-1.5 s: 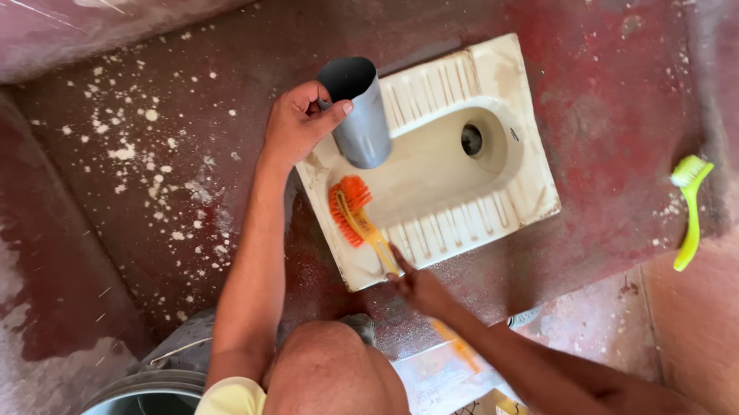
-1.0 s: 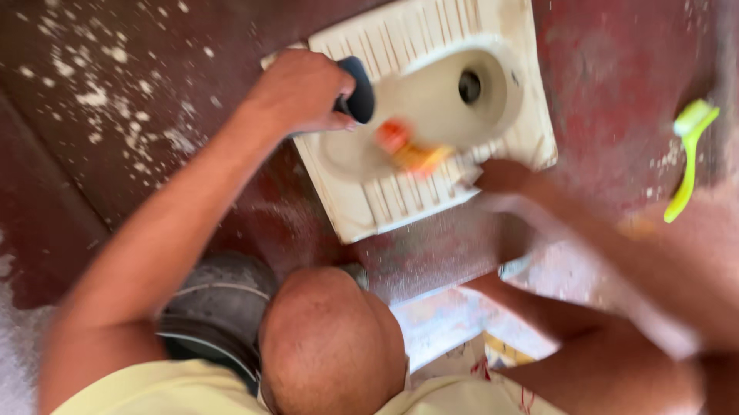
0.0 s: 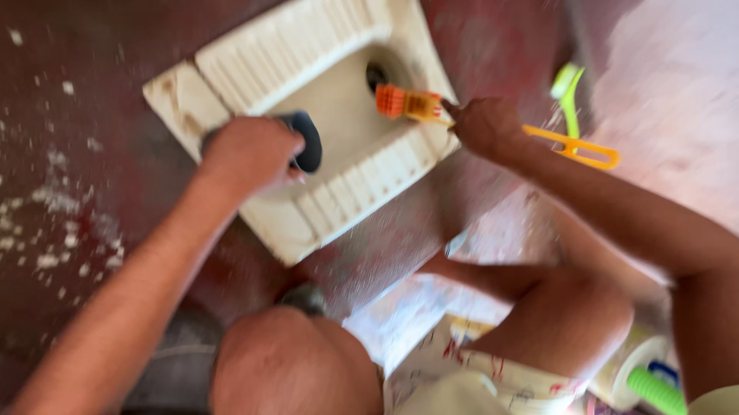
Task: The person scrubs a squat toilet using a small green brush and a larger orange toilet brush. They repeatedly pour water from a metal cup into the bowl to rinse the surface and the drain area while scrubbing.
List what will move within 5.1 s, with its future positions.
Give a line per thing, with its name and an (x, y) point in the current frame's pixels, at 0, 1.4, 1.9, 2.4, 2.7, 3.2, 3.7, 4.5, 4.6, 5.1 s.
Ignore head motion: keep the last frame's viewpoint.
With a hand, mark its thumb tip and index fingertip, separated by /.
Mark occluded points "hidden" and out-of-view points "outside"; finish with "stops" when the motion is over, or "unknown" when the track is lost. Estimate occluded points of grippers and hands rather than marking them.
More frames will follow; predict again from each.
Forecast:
grey metal cup: (298, 142) (207, 137) (154, 110) (157, 115) (142, 97) (150, 94) (169, 104) (187, 115) (183, 107) (188, 117)
orange toilet brush: (450, 114) (349, 108) (301, 117) (351, 89) (299, 178) (307, 220) (343, 168) (325, 157) (322, 146) (357, 124)
left hand: (299, 182)/(284, 156) (218, 128)/(186, 126) (159, 104)/(126, 107) (165, 109)/(135, 109) (161, 105)/(123, 103) (169, 105)/(129, 103) (187, 115)/(151, 113) (198, 121)/(166, 119) stops
right hand: (449, 129)/(445, 99) (369, 76)/(346, 92) (332, 84)/(309, 102) (366, 65)/(349, 68) (304, 136)/(283, 163) (299, 213)/(306, 236) (332, 177)/(350, 171) (322, 148)/(316, 156) (314, 144)/(310, 153) (351, 115)/(345, 130)

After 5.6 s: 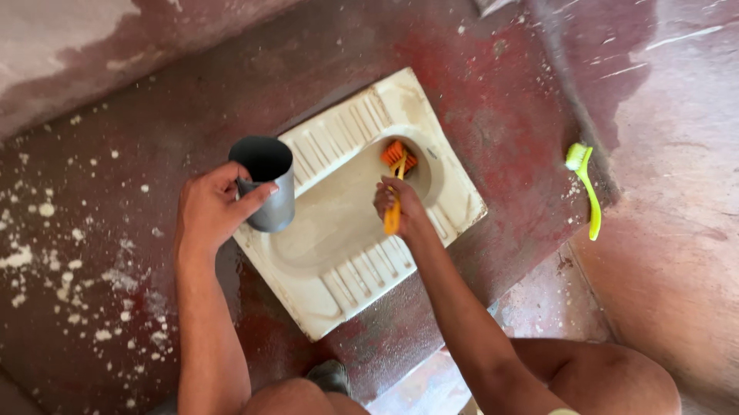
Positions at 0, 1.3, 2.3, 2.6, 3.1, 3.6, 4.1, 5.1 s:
grey metal cup: (266, 183) (277, 180) (286, 183) stops
orange toilet brush: (396, 187) (439, 173) (422, 166) (422, 161) (416, 152) (418, 156) (412, 164) (414, 185)
left hand: (270, 193)/(251, 188) (289, 192)/(262, 184) (294, 195)/(273, 183) stops
right hand: (388, 178)/(386, 188) (462, 187)/(456, 177) (447, 178)/(446, 169) (440, 161)/(456, 164) (444, 151)/(446, 149) (447, 153)/(447, 149) (428, 166)/(444, 167) (426, 196)/(431, 208)

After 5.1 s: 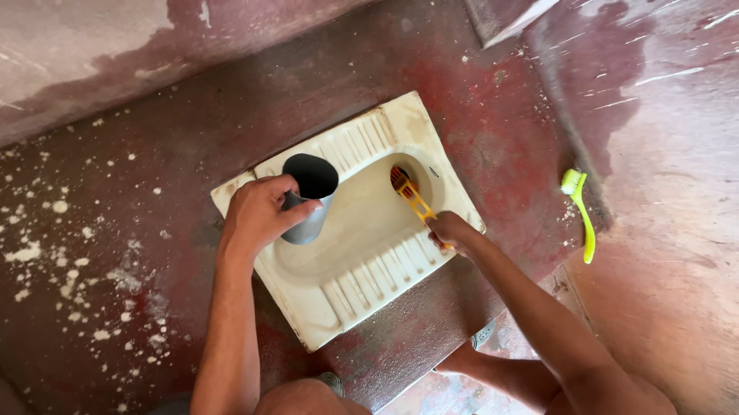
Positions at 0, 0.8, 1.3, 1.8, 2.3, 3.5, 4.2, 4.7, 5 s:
grey metal cup: (306, 197) (319, 198) (323, 200) (324, 200) (329, 202) (360, 226) stops
orange toilet brush: (419, 205) (411, 178) (418, 176) (422, 179) (420, 187) (421, 195) (423, 187) (432, 200) (426, 196)
left hand: (314, 209)/(295, 197) (326, 210)/(307, 198) (330, 213)/(311, 199) (331, 213)/(313, 200) (334, 214)/(316, 203) (369, 242)/(353, 227) stops
right hand: (430, 216)/(434, 229) (435, 176)/(437, 174) (440, 171)/(443, 170) (445, 176)/(449, 172) (446, 193)/(451, 190) (449, 208)/(450, 199) (449, 189)/(457, 194) (446, 202)/(454, 213) (452, 212)/(455, 208)

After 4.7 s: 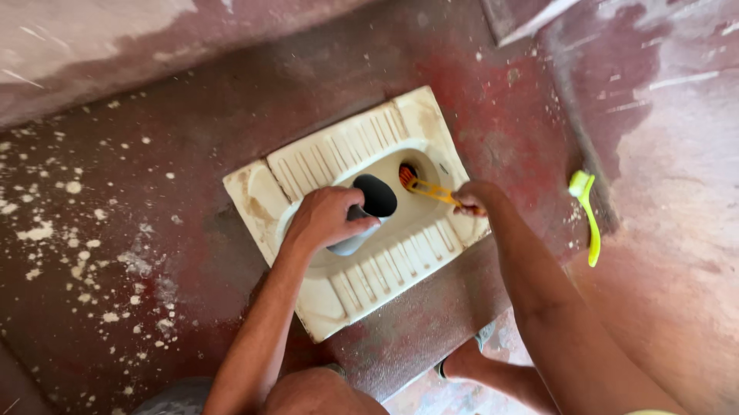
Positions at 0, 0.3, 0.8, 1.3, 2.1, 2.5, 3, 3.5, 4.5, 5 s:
orange toilet brush: (436, 193) (431, 188) (444, 191) (415, 194) (425, 187) (435, 191) (416, 192) (431, 186) (431, 183) (428, 189)
right hand: (451, 196)/(458, 207) (457, 206)/(460, 202) (461, 194)/(462, 216) (426, 205)/(415, 209) (453, 205)/(455, 204) (446, 196)/(452, 205) (427, 198)/(415, 199) (447, 196)/(456, 202) (462, 186)/(466, 188) (454, 197)/(460, 194)

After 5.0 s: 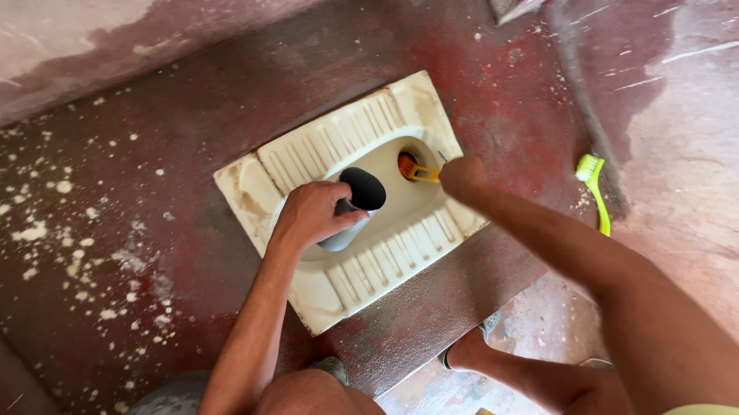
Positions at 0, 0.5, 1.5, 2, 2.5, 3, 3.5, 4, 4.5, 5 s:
orange toilet brush: (426, 174) (433, 191) (431, 170) (438, 176) (427, 171) (451, 173) (481, 208) (490, 229) (494, 230) (503, 233)
right hand: (454, 182)/(460, 179) (448, 195)/(443, 214) (449, 186)/(460, 190) (452, 173)/(456, 194) (456, 180)/(458, 177) (482, 194)/(492, 188) (531, 251)/(536, 228) (557, 282)/(549, 267) (550, 278)/(545, 268) (547, 285)/(541, 276)

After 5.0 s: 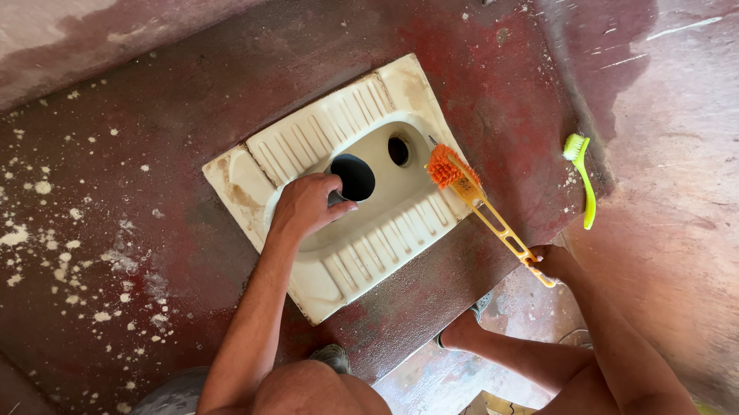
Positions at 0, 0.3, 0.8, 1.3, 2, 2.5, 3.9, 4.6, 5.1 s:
grey metal cup: (349, 184) (348, 185) (347, 181) (370, 234) (433, 258) hidden outside outside outside
orange toilet brush: (488, 211) (473, 195) (454, 178) (447, 185) (526, 238) (682, 315) outside outside outside
left hand: (354, 209)/(342, 197) (353, 210)/(340, 198) (352, 210)/(339, 196) (386, 208)/(349, 207) (339, 299)/(396, 323) unknown
right hand: (531, 260)/(525, 251) (535, 247)/(528, 238) (522, 219)/(518, 206) (504, 241)/(506, 223) (604, 325)/(603, 311) outside outside outside outside

